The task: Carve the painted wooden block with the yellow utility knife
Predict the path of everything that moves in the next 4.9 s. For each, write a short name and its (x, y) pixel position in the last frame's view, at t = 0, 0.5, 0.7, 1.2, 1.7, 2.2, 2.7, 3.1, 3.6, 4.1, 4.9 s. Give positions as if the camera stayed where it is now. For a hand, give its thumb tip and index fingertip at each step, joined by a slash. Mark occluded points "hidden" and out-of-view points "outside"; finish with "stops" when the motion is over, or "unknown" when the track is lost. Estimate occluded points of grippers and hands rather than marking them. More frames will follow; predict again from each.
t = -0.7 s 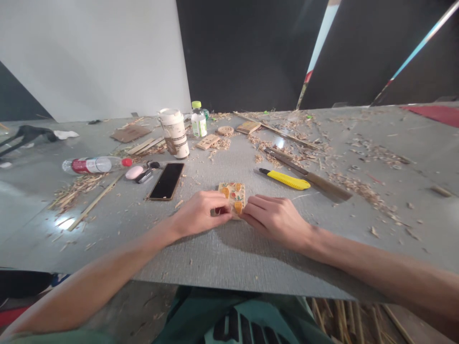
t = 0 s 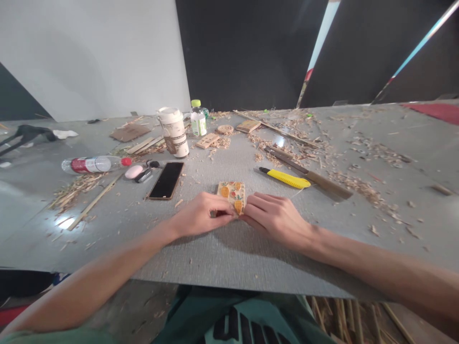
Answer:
painted wooden block: (231, 199) (231, 199) (231, 199) (231, 199) (232, 199) (231, 199) (230, 201) (232, 203) (229, 214) (219, 215) (220, 212)
yellow utility knife: (285, 178) (285, 178) (285, 178) (285, 178) (285, 178) (285, 178) (285, 178) (278, 175) (274, 169) (264, 200) (256, 210)
thin pale strand: (298, 192) (314, 182) (319, 185) (317, 187) (315, 188) (319, 189) hidden hidden hidden hidden hidden
left hand: (235, 217)/(233, 224) (233, 217)/(227, 226) (232, 216)/(224, 225) (234, 217)/(224, 222) (236, 220)/(224, 223) (233, 213)/(221, 220) (229, 224)/(231, 184) (228, 223)/(232, 182) (215, 230)/(237, 208) (226, 215)/(220, 210) (223, 218)/(237, 190)
right hand: (244, 213)/(248, 219) (243, 213)/(248, 219) (244, 213)/(249, 219) (245, 212)/(252, 219) (246, 211)/(253, 220) (246, 207)/(254, 214) (267, 173)/(257, 170) (276, 172)/(276, 174) (273, 163)/(276, 179) (257, 186)/(279, 204) (248, 197)/(266, 210)

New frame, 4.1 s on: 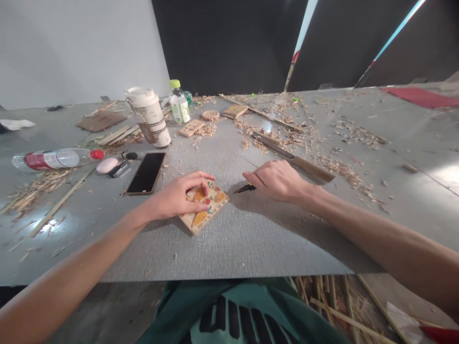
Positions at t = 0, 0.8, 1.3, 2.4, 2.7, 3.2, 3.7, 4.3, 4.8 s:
painted wooden block: (204, 206) (204, 203) (201, 204) (202, 203) (202, 202) (202, 201) (201, 197) stops
yellow utility knife: (250, 187) (241, 198) (237, 199) (236, 200) (236, 200) (237, 197) (234, 199) (236, 192) (235, 192)
left hand: (211, 206)/(204, 201) (208, 209)/(222, 179) (210, 206)/(211, 182) (211, 208)/(213, 190) (213, 207)/(213, 188) (214, 205)/(219, 185) (212, 201)/(217, 182) (211, 201)/(213, 185) (211, 200)/(215, 179)
right hand: (243, 173)/(265, 190) (234, 185)/(253, 197) (234, 185)/(253, 197) (233, 185)/(251, 195) (233, 184)/(250, 193) (232, 190)/(245, 189) (230, 190)/(239, 187) (232, 178)/(247, 187) (231, 179)/(244, 186)

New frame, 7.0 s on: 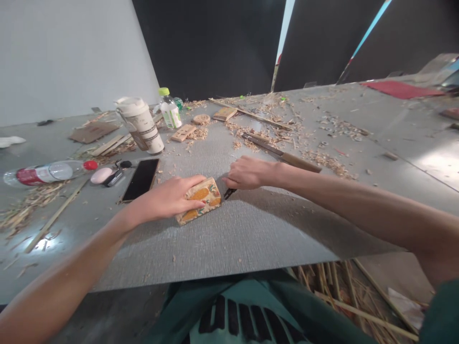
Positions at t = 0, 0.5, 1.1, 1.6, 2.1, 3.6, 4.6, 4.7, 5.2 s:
painted wooden block: (198, 200) (198, 201) (195, 188) (193, 183) (191, 180) (186, 175) (176, 166) (173, 165) (172, 164)
yellow utility knife: (229, 192) (231, 193) (234, 191) (236, 191) (223, 187) (240, 183) stops
left hand: (206, 202)/(209, 185) (207, 202)/(207, 188) (195, 173)/(201, 172) (180, 163)/(195, 165) (178, 162)/(191, 163) (169, 158)/(178, 157) (171, 159)/(171, 153) (177, 160)/(169, 151) (182, 163)/(166, 156)
right hand: (223, 181)/(238, 185) (228, 180)/(243, 186) (231, 177)/(245, 187) (231, 178)/(246, 187) (223, 185)/(230, 185) (246, 168)/(249, 161) (226, 142)/(225, 147) (217, 146)/(218, 152) (197, 170)/(203, 179)

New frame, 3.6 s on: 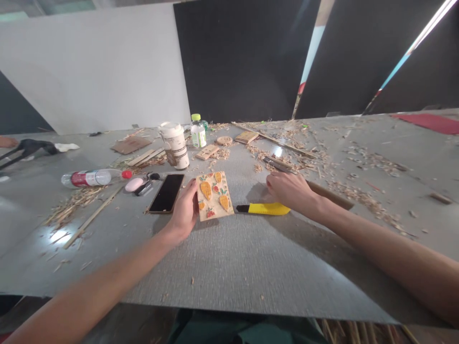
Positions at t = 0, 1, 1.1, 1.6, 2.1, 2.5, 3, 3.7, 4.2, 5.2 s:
painted wooden block: (214, 196) (206, 187) (204, 186) (203, 185) (193, 183) (199, 184) (216, 199) (216, 188) (215, 193) (225, 226)
yellow utility knife: (264, 208) (264, 208) (264, 208) (264, 208) (264, 208) (264, 208) (264, 208) (260, 205) (259, 200) (248, 197)
thin pale strand: hidden hidden hidden hidden hidden (225, 195) (251, 185) (249, 159) (249, 159) (223, 179)
left hand: (200, 178)/(206, 177) (202, 179)/(200, 173) (208, 182)/(200, 171) (212, 184)/(196, 176) (203, 182)/(189, 174) (207, 182)/(192, 174) (220, 194)/(214, 185) (216, 187)/(211, 181) (220, 193)/(213, 184) (218, 195)/(218, 191)
right hand: (268, 192)/(271, 186) (252, 167)/(249, 171) (244, 171)/(243, 176) (224, 192)/(228, 201) (228, 207)/(224, 208) (241, 194)/(245, 203) (265, 183)/(266, 191) (254, 210)/(254, 204) (255, 199)/(262, 200) (244, 186)/(241, 191)

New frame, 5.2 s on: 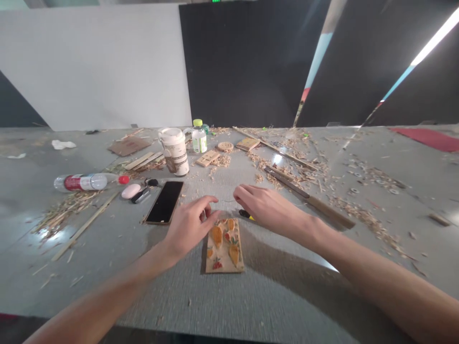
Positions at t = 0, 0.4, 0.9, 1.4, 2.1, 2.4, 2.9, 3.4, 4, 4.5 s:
yellow utility knife: (250, 216) (266, 218) (290, 222) stops
thin pale strand: (227, 202) (227, 207) (228, 216) (230, 214) (305, 219) (233, 219) (325, 263) (317, 207) (293, 212) (301, 216)
left hand: (219, 212)/(219, 207) (219, 212)/(220, 216) (221, 213)/(220, 225) (219, 216)/(225, 222) (221, 225)/(227, 226) (223, 224)/(228, 227) (226, 234)/(223, 246) (227, 235)/(228, 244) (223, 230)/(223, 240) (222, 230)/(226, 232)
right hand: (246, 202)/(243, 207) (241, 208)/(241, 215) (235, 213)/(236, 223) (236, 217)/(236, 226) (238, 221)/(238, 230) (237, 225)/(241, 234) (240, 235)/(245, 246) (242, 233)/(244, 244) (236, 228)/(242, 239) (236, 227)/(241, 238)

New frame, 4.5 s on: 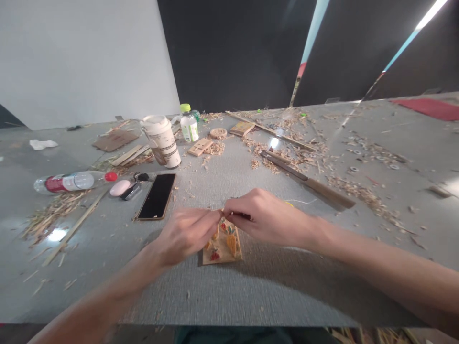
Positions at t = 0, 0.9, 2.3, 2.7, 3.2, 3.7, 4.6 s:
painted wooden block: (221, 237) (221, 237) (221, 237) (221, 237) (223, 234) (220, 211) (212, 214)
yellow utility knife: (288, 206) (288, 206) (260, 206) (259, 198) (262, 181) (243, 184) (233, 189)
left hand: (216, 221)/(220, 223) (218, 215)/(217, 207) (207, 201)/(209, 194) (208, 201)/(209, 195) (225, 266)/(229, 204) (224, 239)/(217, 180) (211, 213)/(222, 193)
right hand: (231, 216)/(237, 227) (256, 182)/(257, 189) (251, 213)/(249, 197) (259, 203)/(264, 200) (261, 185)/(270, 187) (230, 188)/(236, 192) (225, 200)/(239, 202)

